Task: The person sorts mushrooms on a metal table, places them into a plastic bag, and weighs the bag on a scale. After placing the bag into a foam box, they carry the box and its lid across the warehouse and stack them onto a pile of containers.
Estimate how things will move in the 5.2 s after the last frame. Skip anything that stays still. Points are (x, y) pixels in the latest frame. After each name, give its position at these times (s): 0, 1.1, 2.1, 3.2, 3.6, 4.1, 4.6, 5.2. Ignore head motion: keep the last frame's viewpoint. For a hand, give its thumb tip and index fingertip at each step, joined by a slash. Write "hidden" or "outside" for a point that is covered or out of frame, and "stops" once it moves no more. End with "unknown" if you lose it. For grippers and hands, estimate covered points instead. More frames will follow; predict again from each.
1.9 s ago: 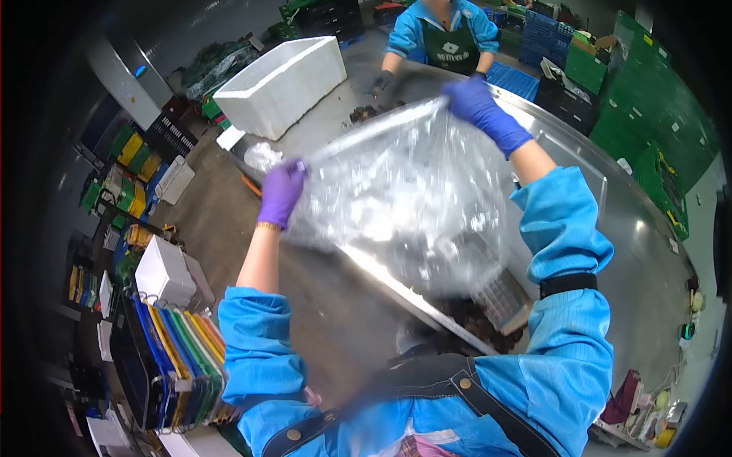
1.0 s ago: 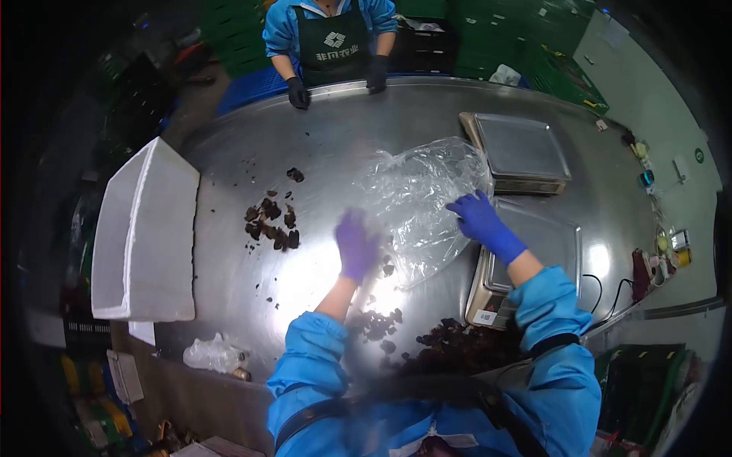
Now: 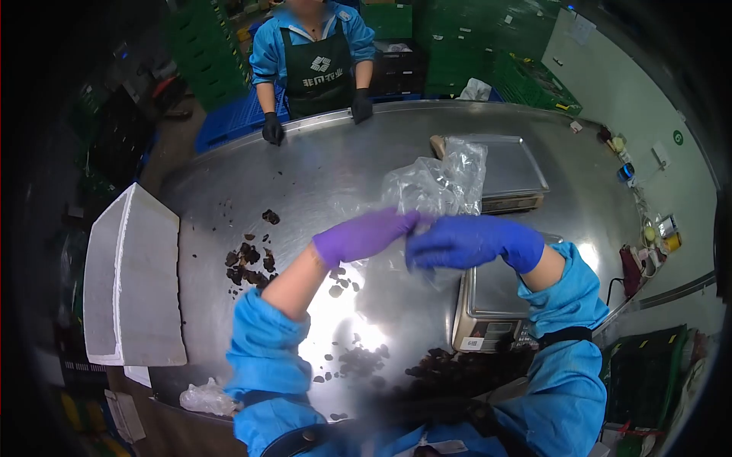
clear plastic bag: (432, 200) (397, 195) (394, 228) stops
digital scale with green display: (503, 297) (503, 297) (503, 297) (503, 297) (505, 284) (513, 267) stops
large pile of dark mushrooms: (457, 371) (457, 371) (457, 371) (475, 376) (492, 368) (506, 362) (466, 365) (403, 304)
left hand: (413, 238)/(414, 220) (357, 213)/(364, 191) (372, 248)/(367, 232) (435, 412)/(411, 383) (488, 357)/(465, 330) (521, 352)/(527, 327) (472, 398)/(464, 355) (428, 326)/(405, 282)
right hand: (421, 258)/(414, 257) (399, 200)/(395, 177) (396, 231)/(389, 227) (557, 340)/(569, 333) (546, 329)/(561, 319) (545, 332)/(556, 323) (484, 361)/(497, 340) (404, 285)/(403, 274)

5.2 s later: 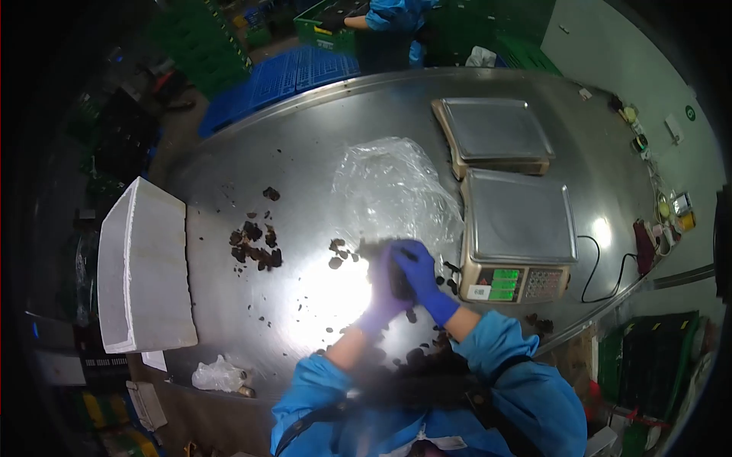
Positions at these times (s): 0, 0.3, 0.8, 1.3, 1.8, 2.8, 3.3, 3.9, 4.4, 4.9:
digital scale with green display: (518, 234) (518, 234) (518, 234) (518, 234) (518, 234) (518, 234) (511, 236) (514, 235) (542, 226) (567, 232)
large pile of dark mushrooms: (398, 274) (391, 204) stops
left hand: (422, 297)/(397, 251) (400, 222)/(376, 182) (374, 367)/(353, 336) (457, 380)/(432, 343) (439, 326)/(426, 301) (352, 357)/(322, 339) (453, 337)/(443, 307) (488, 278)/(472, 256) (528, 256)/(505, 220) (555, 292)/(537, 255)
right hand: (397, 254)/(396, 243) (395, 178)/(390, 181) (554, 306)/(552, 309) (477, 347)/(488, 324) (418, 310)/(423, 301) (557, 307)/(555, 308) (559, 278)/(563, 260) (574, 293)/(579, 281) (534, 313)/(547, 300) (539, 315)/(553, 300)

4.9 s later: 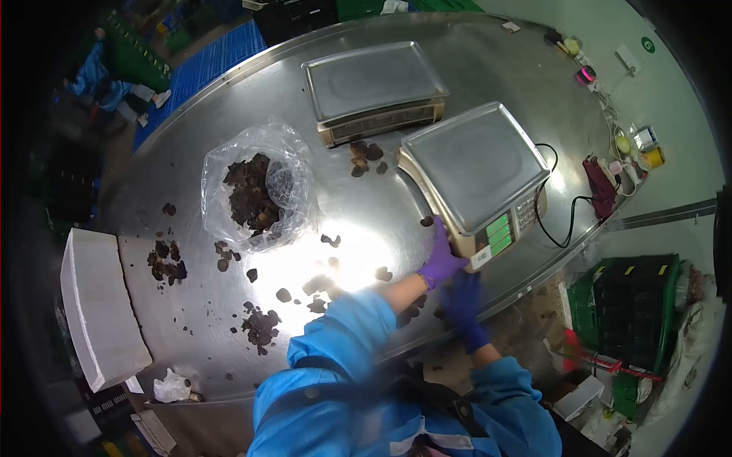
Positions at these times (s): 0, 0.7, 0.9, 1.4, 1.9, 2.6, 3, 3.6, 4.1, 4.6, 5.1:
handful of dark mushrooms: (167, 263) (167, 263) (167, 263) (167, 263) (167, 263) (167, 263) (167, 263) (168, 264) (223, 314) (239, 205) hidden
left hand: (467, 260)/(435, 217) (386, 186)/(381, 168) (354, 178)/(343, 161) (348, 287)/(341, 257) (344, 316)/(314, 292) (237, 199)/(226, 190) (157, 297)/(145, 306) (144, 263)/(142, 255) (206, 295)/(201, 289) (215, 201)/(211, 189) (204, 370)/(191, 373)
right hand: (450, 288)/(465, 270) (392, 239)/(392, 213) (371, 164)/(373, 142) (359, 286)/(342, 267) (357, 287)/(357, 256) (250, 184)/(248, 176) (185, 267)/(175, 244) (149, 253)/(147, 251) (199, 309)/(198, 300) (225, 195)/(224, 177) (334, 316)/(323, 289)

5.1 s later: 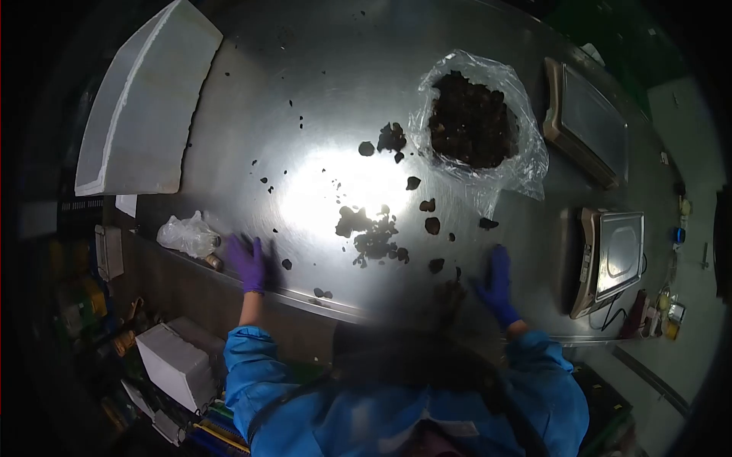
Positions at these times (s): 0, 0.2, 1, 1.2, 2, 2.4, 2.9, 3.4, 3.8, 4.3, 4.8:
small dark mushroom scraps: (373, 236) (373, 236) (373, 236) (373, 236) (373, 236) (377, 222) (399, 220) (484, 121) hidden hidden hidden
left hand: (257, 241)/(234, 234) (342, 246)/(308, 226) (322, 151)/(309, 132) (390, 133)/(391, 116) (414, 178)/(423, 170) (344, 202)/(332, 179) (401, 201)/(404, 190) (472, 99)/(472, 84) (330, 287)/(328, 239) (346, 298)/(361, 261) (367, 297)/(386, 270)
right hand: (472, 278)/(488, 252) (428, 275)/(447, 249) (507, 225)/(516, 222) (475, 200)/(487, 193) (419, 184)/(425, 166) (409, 205)/(419, 180) (399, 205)/(394, 192) (519, 107)/(516, 93) (458, 294)/(474, 260) (415, 301)/(423, 266) (390, 297)/(397, 261)

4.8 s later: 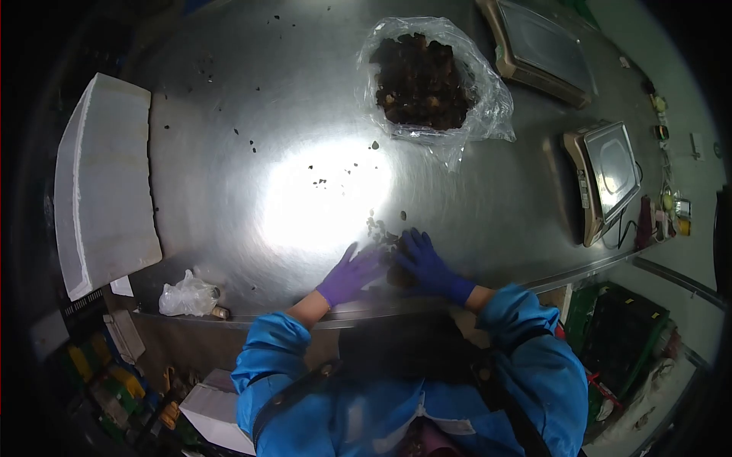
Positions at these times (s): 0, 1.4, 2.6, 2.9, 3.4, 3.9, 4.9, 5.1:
left hand: (377, 296)/(386, 263) (426, 125)/(416, 105) (288, 182)/(277, 169) (350, 161)/(342, 139) (352, 182)/(345, 170) (322, 191)/(302, 177) (330, 190)/(316, 173) (334, 188)/(318, 175)
right hand: (400, 288)/(394, 251) (419, 128)/(415, 110) (425, 201)/(437, 176) (381, 178)/(387, 152) (371, 188)/(371, 164) (363, 177)/(366, 173) (412, 190)/(408, 172) (413, 190)/(411, 175)

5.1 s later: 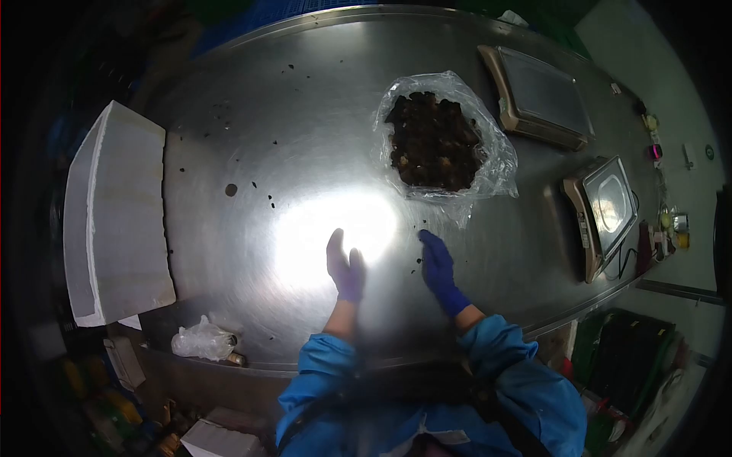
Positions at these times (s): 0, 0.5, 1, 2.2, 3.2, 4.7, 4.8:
clear plastic bag: (443, 142) (443, 142) (443, 142) (490, 151) (399, 235) (350, 252) (317, 258)
large pile of dark mushrooms: (432, 142) (432, 142) (432, 142) (490, 180) (397, 248) (319, 296) (298, 308)
left hand: (354, 248)/(338, 235) (355, 247)/(338, 233) (355, 248)/(340, 234) (397, 141)/(400, 130) (329, 348)/(327, 325) (389, 431)/(392, 417) (329, 437)/(318, 426)
right hand: (427, 249)/(425, 234) (416, 264)/(419, 246) (422, 238)/(438, 242) (626, 120)/(611, 95) (433, 198)/(430, 184) (368, 298)/(368, 251) (341, 288)/(345, 241)

